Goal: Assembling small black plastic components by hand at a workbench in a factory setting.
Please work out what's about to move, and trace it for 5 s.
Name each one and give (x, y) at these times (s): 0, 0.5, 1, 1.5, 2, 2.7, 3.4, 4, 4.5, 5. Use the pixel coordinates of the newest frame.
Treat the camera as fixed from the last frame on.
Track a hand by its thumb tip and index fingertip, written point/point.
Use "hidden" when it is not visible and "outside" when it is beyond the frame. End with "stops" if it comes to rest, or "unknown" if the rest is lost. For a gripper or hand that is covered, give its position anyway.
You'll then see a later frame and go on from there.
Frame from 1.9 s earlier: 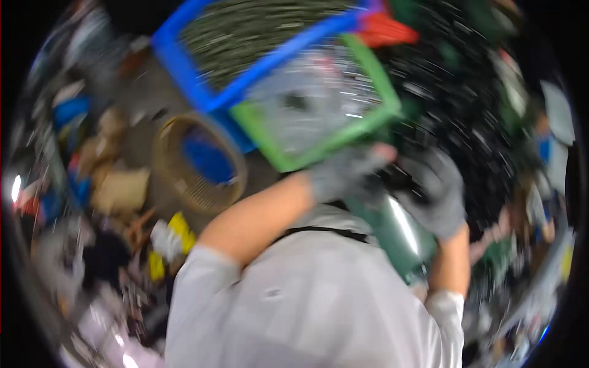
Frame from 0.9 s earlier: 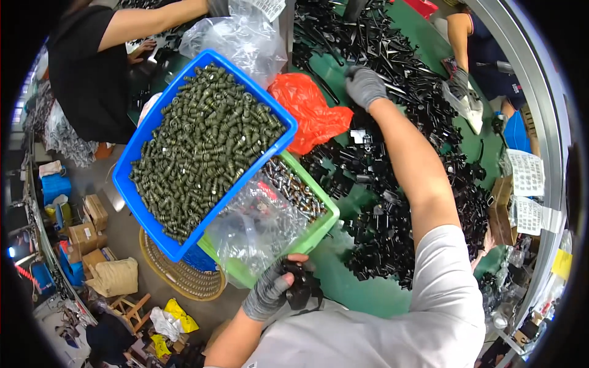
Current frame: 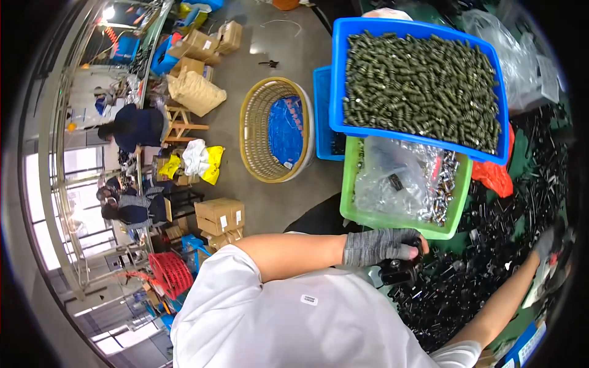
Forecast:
black brake cylinder housing: (399, 271) (372, 280) (338, 254) (321, 275) (318, 263) (301, 240) (308, 241) (322, 259) (328, 269) (311, 277)
black curved brake lever: (558, 235) (471, 148) (408, 248) (382, 271) (379, 258) (346, 191) (357, 191) (376, 218) (395, 238) (362, 264)
small silver pivot bolt: hidden hidden hidden hidden hidden hidden hidden hidden (341, 261) (330, 270)
left hand: (419, 255)/(425, 255) (385, 276)/(399, 269) (354, 193)/(375, 240) (353, 250)/(356, 277) (343, 238)/(355, 262) (302, 209)/(337, 222) (313, 206)/(343, 220) (334, 229)/(358, 242) (352, 244)/(369, 260) (335, 260)/(348, 273)
right hand: (552, 231)/(558, 227) (454, 171)/(460, 161) (442, 259)/(428, 240) (405, 272)/(399, 257) (397, 263)/(397, 238) (375, 160)/(391, 151) (411, 169)/(421, 162) (371, 263)/(380, 246) (350, 269)/(354, 265) (351, 284)/(358, 263)

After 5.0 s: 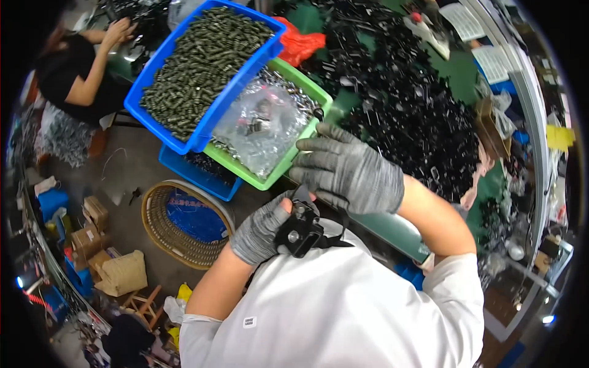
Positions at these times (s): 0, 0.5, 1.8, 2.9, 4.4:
black brake cylinder housing: (299, 232) (310, 222) (308, 198) (435, 112) hidden
black curved brake lever: (306, 175) (338, 199) (342, 175) (449, 131) hidden
left hand: (287, 195)/(316, 198) (328, 211)/(316, 200) (319, 214)/(314, 175) (330, 158)/(316, 136) (227, 323)/(229, 317)
right hand: (320, 192)/(300, 176) (352, 203)/(342, 186) (349, 182)/(349, 165) (446, 132)/(445, 132) (246, 222)/(248, 217)

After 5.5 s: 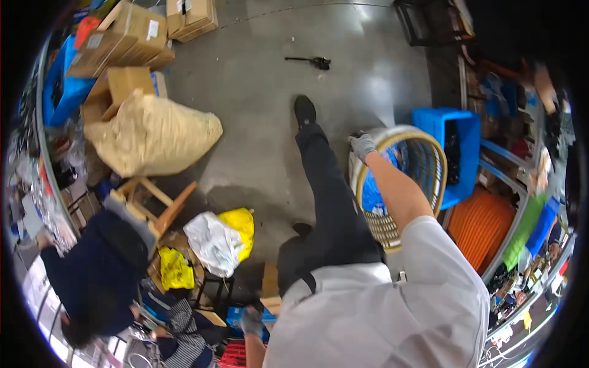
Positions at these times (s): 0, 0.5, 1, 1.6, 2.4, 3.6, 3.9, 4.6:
black brake lever and housing assembly: (315, 62) (304, 63) (359, 60) (526, 83) hidden hidden hidden hidden
left hand: (244, 307)/(248, 307) (259, 331)/(261, 331) (193, 239)/(197, 239) unknown
right hand: (349, 137)/(350, 131) (301, 73)/(300, 72) (342, 88)/(343, 91) (479, 104)/(474, 101) (555, 111)/(554, 109) (512, 184)/(508, 184) (532, 324)/(526, 322) outside

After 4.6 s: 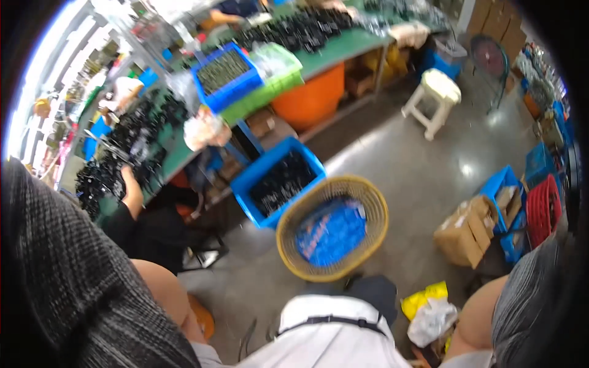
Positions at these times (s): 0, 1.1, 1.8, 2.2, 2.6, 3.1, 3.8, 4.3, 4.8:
black curved brake lever: hidden hidden hidden hidden hidden (243, 45) (260, 21) (295, 22) (292, 16)
black brake cylinder housing: hidden hidden hidden hidden hidden hidden (283, 48) (286, 58) (297, 21)
left hand: (154, 205)/(100, 105) (302, 187)/(296, 194) (312, 86)/(305, 86) (301, 70)/(294, 73) (292, 51)/(287, 56) (285, 38)/(282, 47) (292, 46)/(283, 56) (290, 58)/(282, 64) (294, 20)/(295, 30)
right hand: (513, 265)/(525, 234) (442, 120)/(437, 113) (379, 88)/(379, 88) (289, 68)/(284, 70) (288, 55)/(286, 57) (247, 42)/(247, 42) (258, 19)/(257, 20) (298, 13)/(296, 20) (295, 8)/(292, 13)

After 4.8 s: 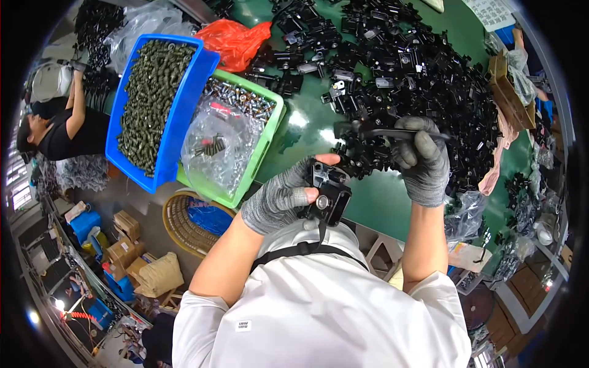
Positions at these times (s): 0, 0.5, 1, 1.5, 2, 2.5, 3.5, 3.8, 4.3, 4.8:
black curved brake lever: (388, 133) (318, 174) (293, 187) (302, 171) (283, 158) (289, 157) (279, 200) (293, 204) (309, 208) (308, 197)
black brake cylinder housing: (328, 195) (286, 238) (276, 242) (265, 245) (272, 237) (272, 242) (257, 253) (262, 246) (270, 241) (261, 221)
left hand: (316, 194)/(336, 160) (257, 188)/(312, 195) (261, 202)/(304, 210) (255, 214)/(298, 207) (258, 206)/(294, 197) (261, 208)/(300, 201) (260, 246)/(277, 209) (263, 216)/(292, 216) (288, 217)/(289, 204) (275, 240)/(274, 201)
right hand: (425, 140)/(408, 125) (368, 157)/(343, 156) (308, 151)/(301, 158) (313, 154)/(304, 147) (324, 184)/(322, 157) (273, 224)/(260, 207) (283, 224)/(284, 197) (309, 212)/(293, 195) (311, 217)/(302, 202) (310, 203)/(313, 189)

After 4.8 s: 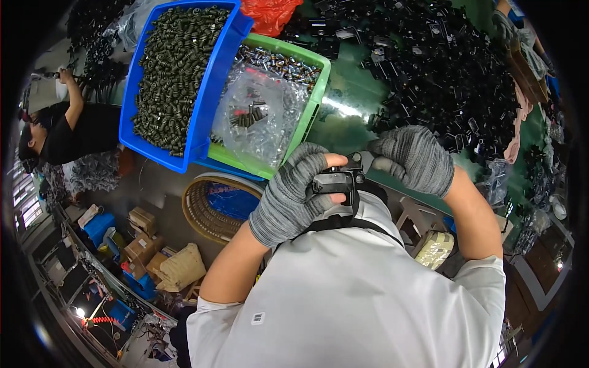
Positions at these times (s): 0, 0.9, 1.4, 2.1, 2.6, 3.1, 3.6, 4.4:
black curved brake lever: (375, 156) (477, 70) hidden hidden hidden hidden hidden hidden
black brake cylinder housing: (335, 184) (456, 53) hidden hidden hidden hidden hidden hidden
black brake cylinder housing: hidden hidden hidden hidden outside (326, 33) (310, 150) (317, 206)
black curved brake lever: hidden hidden hidden outside outside (345, 13) (377, 64) (342, 144)
left hand: (346, 206)/(342, 162) (365, 140)/(346, 104) (341, 148)/(327, 133) (325, 160)/(315, 148) (331, 155)/(320, 140) (295, 84)/(313, 74) (274, 121)/(336, 111) (296, 164)/(341, 154)
right hand: (375, 164)/(373, 151) (474, 73)/(472, 74) outside outside outside (341, 39)/(338, 19) (396, 71)/(387, 62) (367, 143)/(350, 137)

